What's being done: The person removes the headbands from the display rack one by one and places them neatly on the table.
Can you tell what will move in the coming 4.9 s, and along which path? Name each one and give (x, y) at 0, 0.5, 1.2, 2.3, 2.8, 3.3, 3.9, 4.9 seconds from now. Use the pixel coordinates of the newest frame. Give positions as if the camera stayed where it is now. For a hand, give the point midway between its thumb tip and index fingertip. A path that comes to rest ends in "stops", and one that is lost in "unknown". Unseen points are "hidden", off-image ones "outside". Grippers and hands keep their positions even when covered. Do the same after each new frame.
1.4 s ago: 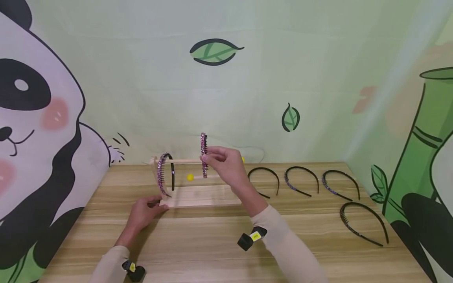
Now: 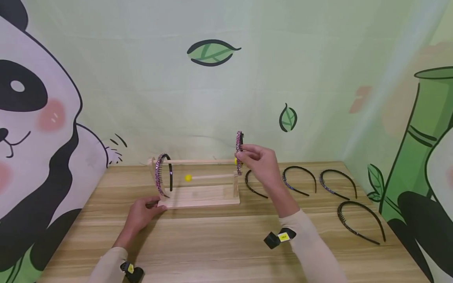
black headband with pink rhinestones: (239, 152) (251, 154) (275, 160) (299, 191) (310, 201) (314, 210) (313, 213) (312, 214)
right hand: (235, 150) (243, 152) (262, 156) (282, 179) (288, 188) (291, 193) (290, 195) (290, 197)

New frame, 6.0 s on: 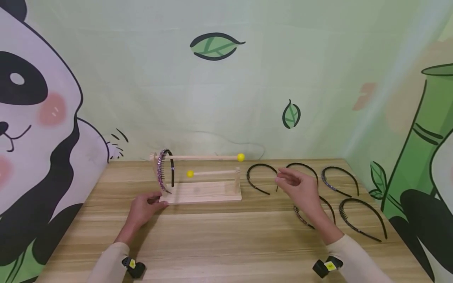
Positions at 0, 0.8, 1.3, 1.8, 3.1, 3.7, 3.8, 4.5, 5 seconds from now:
black headband with purple rhinestones: (165, 169) (165, 169) (165, 169) (165, 169) (163, 171) (165, 169) (166, 166) (169, 157) (178, 151)
right hand: (270, 172) (222, 164) (195, 162) (175, 165) (161, 164) (164, 164) (165, 163) (169, 157) (179, 151)

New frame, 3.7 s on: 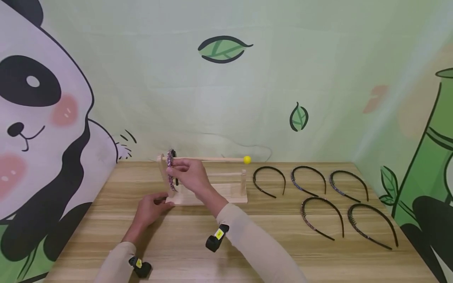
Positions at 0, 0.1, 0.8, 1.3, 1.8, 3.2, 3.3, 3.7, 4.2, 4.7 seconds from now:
black headband with purple rhinestones: (171, 170) (172, 167) (176, 158) (185, 152) (199, 150) (238, 145) (242, 145) (252, 144) (264, 152) (272, 169)
right hand: (170, 165) (171, 164) (176, 158) (185, 152) (197, 150) (235, 146) (237, 146) (245, 145) (253, 149) (255, 161)

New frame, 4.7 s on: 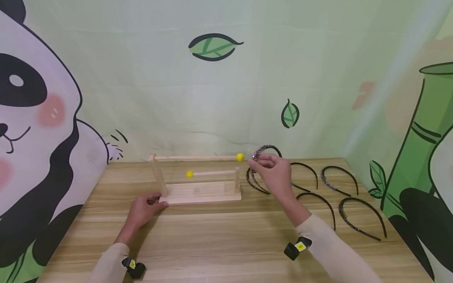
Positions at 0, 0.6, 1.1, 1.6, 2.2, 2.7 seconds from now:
black headband with purple rhinestones: (265, 166) (267, 187) (268, 202) (269, 209) (270, 211) (270, 213)
right hand: (248, 158) (249, 176) (249, 189) (249, 195) (249, 197) (248, 199)

